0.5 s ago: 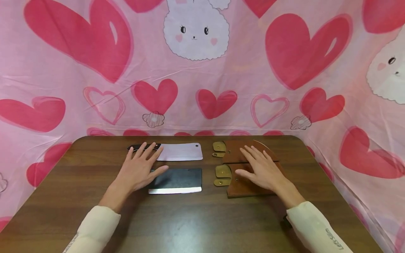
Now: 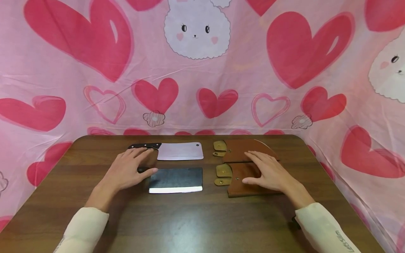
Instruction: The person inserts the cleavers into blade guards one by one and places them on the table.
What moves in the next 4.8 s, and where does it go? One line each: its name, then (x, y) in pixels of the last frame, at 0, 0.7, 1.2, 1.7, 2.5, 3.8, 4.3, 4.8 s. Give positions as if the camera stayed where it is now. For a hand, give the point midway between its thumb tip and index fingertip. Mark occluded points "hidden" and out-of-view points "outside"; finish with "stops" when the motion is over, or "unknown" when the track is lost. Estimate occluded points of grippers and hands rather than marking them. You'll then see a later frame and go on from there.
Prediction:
dark-bladed cleaver with round black handle: (171, 179) (171, 179) (171, 179) (171, 179) (171, 177) (180, 165) stops
rectangular brown leather blade guard: (253, 179) (253, 179) (253, 179) (255, 179) (254, 177) (243, 168) (242, 167) (240, 166)
left hand: (152, 161) (143, 168) (142, 172) (143, 174) (142, 172) (148, 160) (147, 158) (150, 157)
right hand: (245, 167) (250, 175) (254, 179) (255, 182) (254, 180) (244, 172) (243, 171) (240, 170)

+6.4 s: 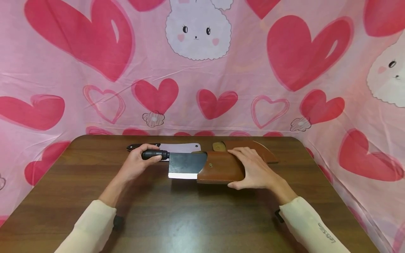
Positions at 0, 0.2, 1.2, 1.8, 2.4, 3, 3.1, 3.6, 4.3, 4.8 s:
dark-bladed cleaver with round black handle: (190, 164) (191, 163) (190, 161) (188, 160) (188, 158) (186, 156) (186, 156) (185, 157) (184, 156) (186, 163)
rectangular brown leather blade guard: (230, 167) (229, 165) (222, 166) (218, 166) (216, 167) (214, 167) (214, 167) (214, 167) (213, 167) (216, 174)
left hand: (158, 154) (159, 154) (169, 154) (174, 154) (177, 154) (179, 153) (180, 153) (182, 155) (182, 156) (184, 165)
right hand: (229, 169) (228, 169) (221, 169) (216, 169) (214, 170) (212, 170) (212, 170) (210, 170) (209, 171) (211, 176)

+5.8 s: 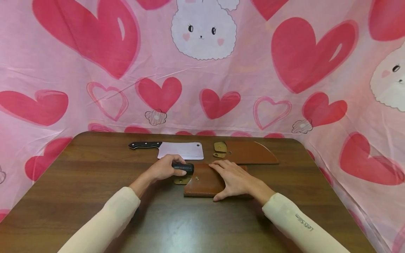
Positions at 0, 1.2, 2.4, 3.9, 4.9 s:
silver cleaver with riveted black handle: (176, 149) (176, 149) (176, 149) (181, 145) (186, 140)
left hand: (185, 171) (160, 145) (148, 139) (147, 146) (150, 142)
right hand: (210, 183) (234, 154) (242, 151) stops

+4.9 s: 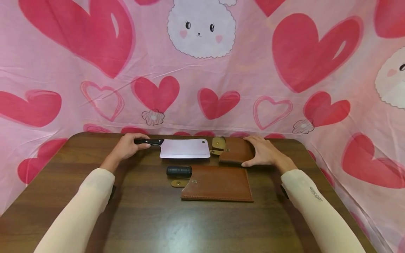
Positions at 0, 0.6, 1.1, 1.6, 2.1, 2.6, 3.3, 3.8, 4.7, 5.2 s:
silver cleaver with riveted black handle: (179, 148) (182, 148) (184, 148) (187, 149) (189, 149) (190, 150) (190, 151) (191, 150) stops
curved brown leather blade guard: (242, 150) (238, 151) (237, 151) (234, 152) (231, 151) (228, 152) (224, 153) (221, 153) (217, 154) (217, 153)
left hand: (147, 143) (150, 142) (151, 143) (152, 142) (157, 142) (159, 142) (165, 144) (168, 144) (173, 144) (174, 143)
right hand: (244, 152) (239, 153) (237, 154) (234, 154) (231, 154) (228, 154) (223, 155) (221, 155) (216, 156) (216, 155)

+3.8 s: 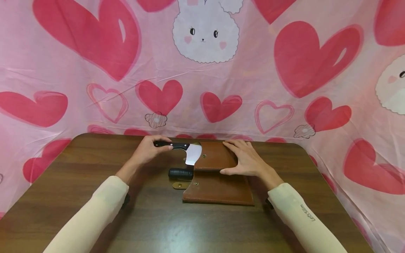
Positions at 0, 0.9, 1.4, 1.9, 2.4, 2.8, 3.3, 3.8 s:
right hand: (222, 158) (218, 159) (218, 158) (217, 155) stops

